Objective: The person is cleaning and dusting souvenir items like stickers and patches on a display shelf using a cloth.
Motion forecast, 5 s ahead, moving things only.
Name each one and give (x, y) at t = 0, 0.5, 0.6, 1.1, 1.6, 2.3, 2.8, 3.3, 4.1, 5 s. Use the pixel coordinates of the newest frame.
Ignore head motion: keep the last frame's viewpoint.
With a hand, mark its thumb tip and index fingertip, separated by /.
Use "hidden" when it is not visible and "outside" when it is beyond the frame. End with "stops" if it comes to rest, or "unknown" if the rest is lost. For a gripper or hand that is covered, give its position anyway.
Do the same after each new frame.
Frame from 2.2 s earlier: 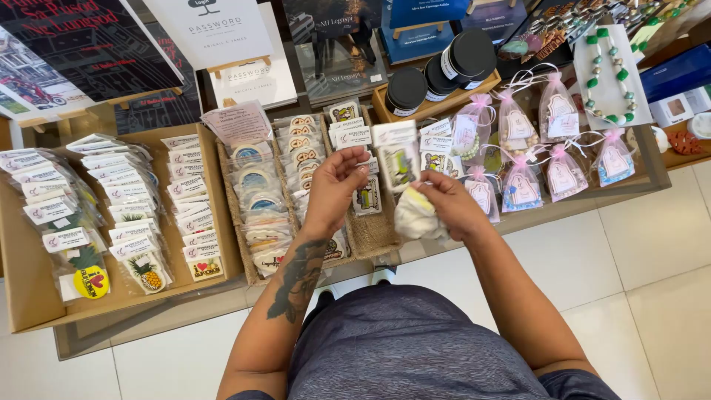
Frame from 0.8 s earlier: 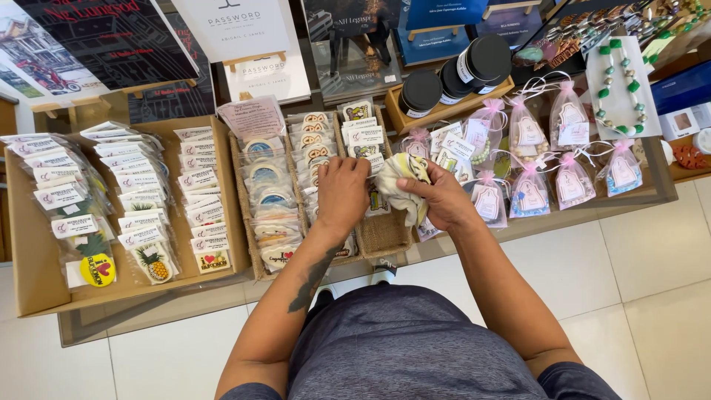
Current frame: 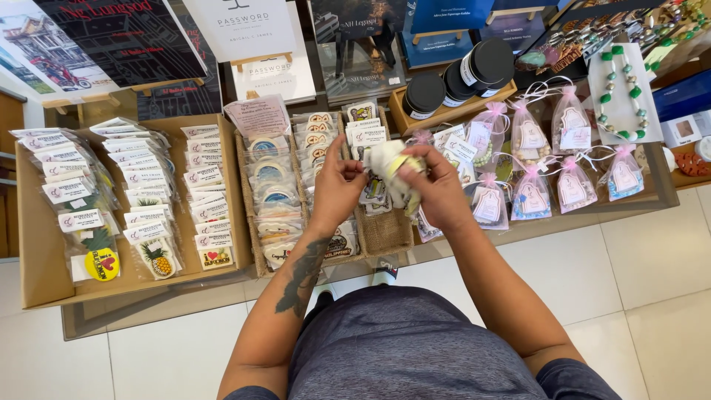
white and yellow cloth: (393, 170) (372, 173) (381, 167) (426, 194) (458, 218) (453, 206) (416, 190) (432, 181) (390, 169) (458, 199)
green patch packet with white label: (373, 184) (362, 149) (351, 147) (366, 144) (451, 162) (459, 155) stops
green patch packet with white label: hidden hidden hidden (382, 185) (382, 185) (382, 185) (382, 185) (394, 185) (365, 155) (419, 150)
left hand: (366, 176)/(342, 135) (349, 161)/(317, 124) (337, 158)/(303, 124) (351, 152)/(338, 123) (426, 165)/(427, 131) (395, 152)/(396, 132) (365, 181)/(366, 158) (387, 183)/(386, 169) (357, 172)/(329, 123) (403, 158)/(404, 131)
right hand: (402, 172)/(403, 158) (372, 193)/(372, 171) (380, 184)/(382, 165) (436, 167)/(425, 169) (452, 190)/(446, 191) (454, 179)/(468, 182) (439, 158)/(412, 164) (471, 151)/(432, 150) (393, 185)/(391, 164) (462, 191)/(441, 173)

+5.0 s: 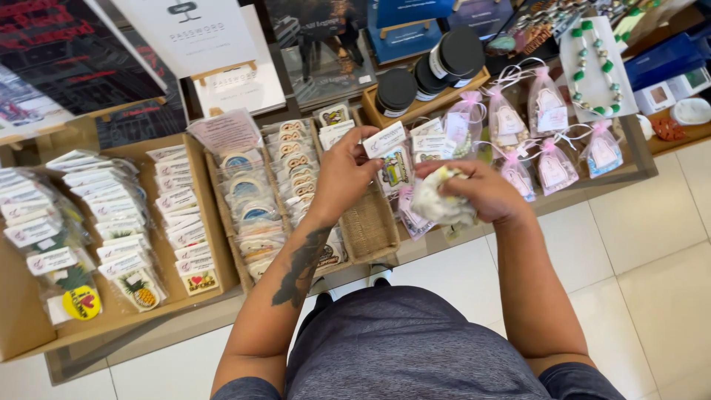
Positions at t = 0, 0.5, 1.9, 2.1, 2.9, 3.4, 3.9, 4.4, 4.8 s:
white and yellow cloth: (440, 198) (455, 208) (401, 197) (401, 196) (373, 181) (368, 192) (423, 199) (452, 201) (454, 198)
green patch packet with white label: (390, 159) (441, 161) (435, 158) (435, 158) (435, 158) (435, 158) (435, 158) hidden hidden
green patch packet with white label: hidden (361, 155) (361, 155) (367, 161) (352, 150) (344, 152) (403, 145) (442, 146) (445, 148)
left hand: (381, 162)/(378, 134) (421, 166)/(422, 135) (345, 155)/(344, 137) (354, 160)/(352, 142) (346, 158)/(342, 129) (337, 159)/(333, 131) (389, 149)/(391, 123) (419, 151)/(422, 128) (415, 153)/(417, 124)
right hand: (444, 190)/(420, 173) (452, 199)/(437, 189) (400, 182)/(393, 175) (402, 180)/(395, 174) (376, 198)/(369, 178) (370, 204)/(361, 189) (426, 192)/(411, 171) (454, 191)/(442, 174) (454, 190)/(445, 172)

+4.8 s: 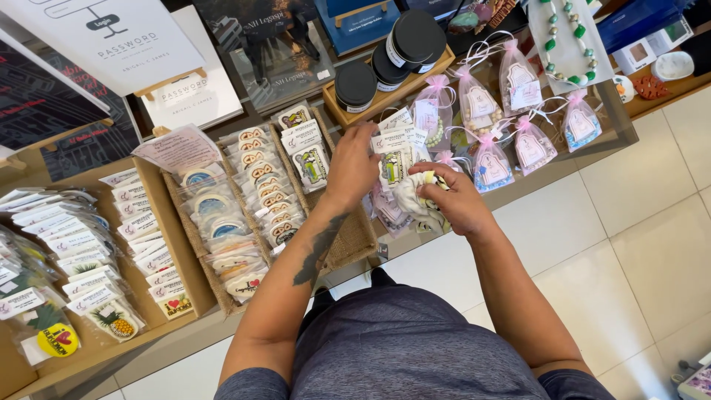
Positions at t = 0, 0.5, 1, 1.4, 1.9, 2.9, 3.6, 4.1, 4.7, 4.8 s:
white and yellow cloth: (421, 200) (368, 180) (360, 183) (355, 171) (328, 166) (366, 221) (411, 210) (392, 190) (369, 189) (368, 190)
green patch packet with white label: (308, 157) (308, 157) (313, 168) (315, 177) (289, 178) (332, 159) (397, 154) (410, 156) stops
left hand: (376, 157)/(373, 127) (298, 160)/(294, 128) (309, 155)/(302, 142) (319, 173)/(303, 133) (288, 174)/(275, 143) (322, 158)/(307, 120) (385, 148)/(375, 121) (339, 154)/(335, 130) (311, 154)/(301, 126) (309, 152)/(302, 130)
right hand: (420, 191)/(410, 173) (379, 165)/(369, 154) (367, 168)/(357, 158) (358, 160)/(359, 141) (326, 182)/(321, 158) (368, 216)/(357, 188) (409, 200)/(405, 183) (401, 173)/(390, 161) (381, 168)/(364, 161) (377, 173)/(362, 163)

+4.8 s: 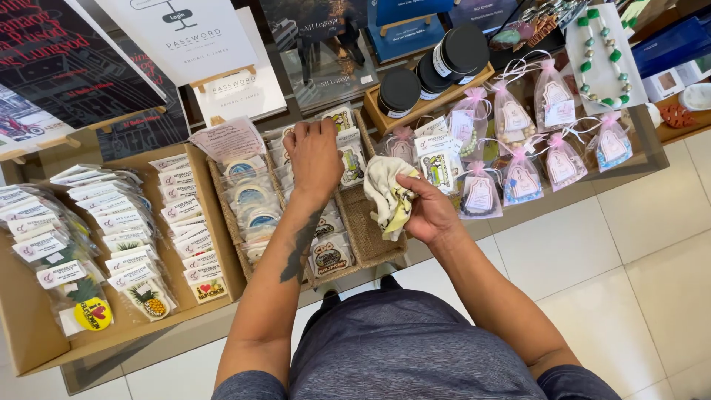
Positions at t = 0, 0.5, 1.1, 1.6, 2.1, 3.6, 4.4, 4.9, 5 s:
white and yellow cloth: (390, 193) (390, 196) (386, 194) (392, 161) (361, 176) (451, 202) (394, 194) stops
green patch packet with white label: (351, 158) (354, 167) (353, 179) (340, 155) (312, 157) (439, 158) stops
left hand: (335, 152)/(330, 130) (345, 151)/(349, 142) (347, 179)/(350, 150) (334, 158)/(337, 157) (310, 168)/(315, 157) (420, 165)/(412, 154) (334, 152)/(338, 135) (348, 155)/(348, 145) (353, 155)/(351, 144)
right hand: (400, 177)/(386, 166) (399, 180)/(385, 172) (374, 170)/(377, 157) (399, 148)/(402, 123) (356, 182)/(353, 161) (451, 187)/(453, 172) (402, 172)/(398, 164) stops

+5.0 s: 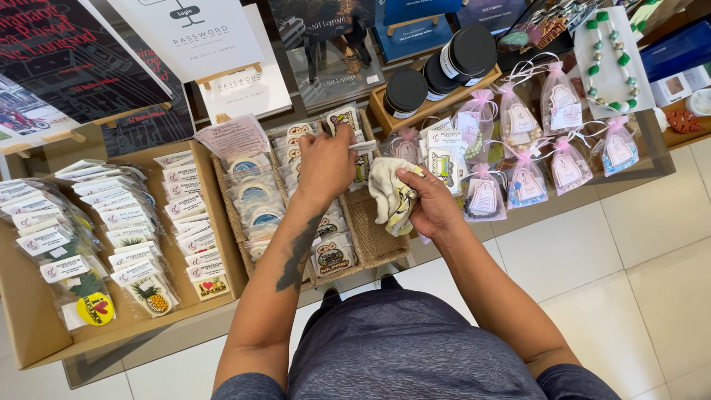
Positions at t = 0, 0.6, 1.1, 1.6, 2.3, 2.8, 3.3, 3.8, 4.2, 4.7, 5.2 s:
white and yellow cloth: (393, 192) (365, 150) (359, 157) (420, 224) (456, 222) (411, 205) (405, 197) stops
green patch packet with white label: (361, 163) (354, 171) (335, 166) (387, 149) (451, 160) stops
green patch packet with white label: hidden hidden hidden hidden (374, 160) (374, 160) (374, 160) (374, 160) (374, 160) (376, 181) (368, 162)
left hand: (352, 153)/(350, 142) (350, 168)/(352, 145) (333, 169)/(333, 145) (376, 153)/(374, 129) (433, 151)/(425, 122) (369, 150)/(365, 130) (344, 145)/(345, 135) (346, 152)/(350, 138) (348, 156)/(355, 145) (351, 166)/(357, 151) (360, 161)/(359, 139)
right hand: (401, 171)/(394, 163) (362, 161)/(365, 134) (358, 166)/(357, 144) (421, 213)/(413, 183) (460, 207)/(449, 190) (418, 196)/(413, 173) (424, 175)/(409, 166) (421, 179)/(404, 171) (416, 184)/(403, 172) (415, 186)/(402, 173) (412, 185)/(407, 165)

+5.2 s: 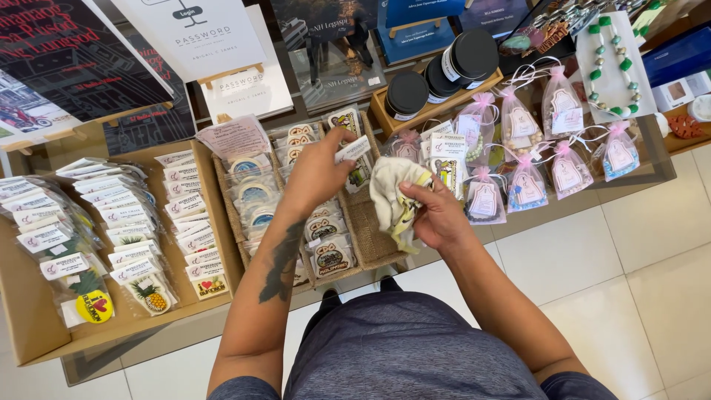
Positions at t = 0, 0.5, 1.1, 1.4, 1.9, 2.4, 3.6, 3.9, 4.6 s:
white and yellow cloth: (399, 198) (370, 204) (385, 236) (405, 231) (402, 224) (389, 181) (363, 163) (375, 143) (409, 215)
green patch packet with white label: (355, 163) (318, 161) (366, 147) (443, 158) (449, 158) (454, 162) stops
yellow-green patch packet: (343, 122) (343, 122) (343, 122) (343, 122) (343, 122) (348, 117) (343, 133) (344, 151) (451, 144)
left hand: (351, 162)/(350, 140) (311, 163)/(300, 120) (355, 147)/(350, 124) (434, 153)/(437, 131) (430, 143)/(432, 122) (358, 140)/(355, 127) (330, 134)/(331, 119) (336, 145)/(337, 134) (443, 138)/(443, 125)
right hand: (403, 186)/(398, 166) (367, 211)/(366, 185) (387, 234)/(377, 207) (410, 227)/(402, 208) (404, 220)/(395, 204) (390, 175)/(387, 156) (359, 176)/(362, 151) (371, 145)/(376, 120) (408, 207)/(408, 185)

